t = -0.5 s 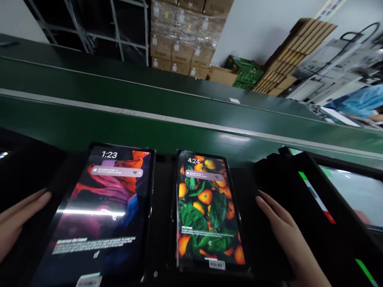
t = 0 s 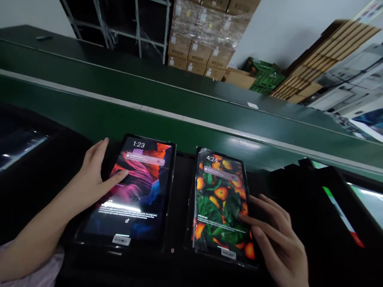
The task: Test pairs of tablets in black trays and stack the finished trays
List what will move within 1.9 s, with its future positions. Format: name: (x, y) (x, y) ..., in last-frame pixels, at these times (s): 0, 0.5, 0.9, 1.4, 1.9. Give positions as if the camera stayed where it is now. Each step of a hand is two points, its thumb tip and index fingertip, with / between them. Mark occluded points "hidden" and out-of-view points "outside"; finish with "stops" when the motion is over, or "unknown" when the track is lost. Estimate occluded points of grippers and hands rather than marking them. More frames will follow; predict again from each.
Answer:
left hand: (128, 170)/(104, 141) (115, 174)/(104, 148) (108, 193)/(101, 160) (119, 212)/(102, 168) (104, 194)/(106, 167)
right hand: (261, 230)/(246, 220) (261, 216)/(252, 201) (252, 249)/(238, 241) (252, 242)/(239, 228) (227, 251)/(212, 238)

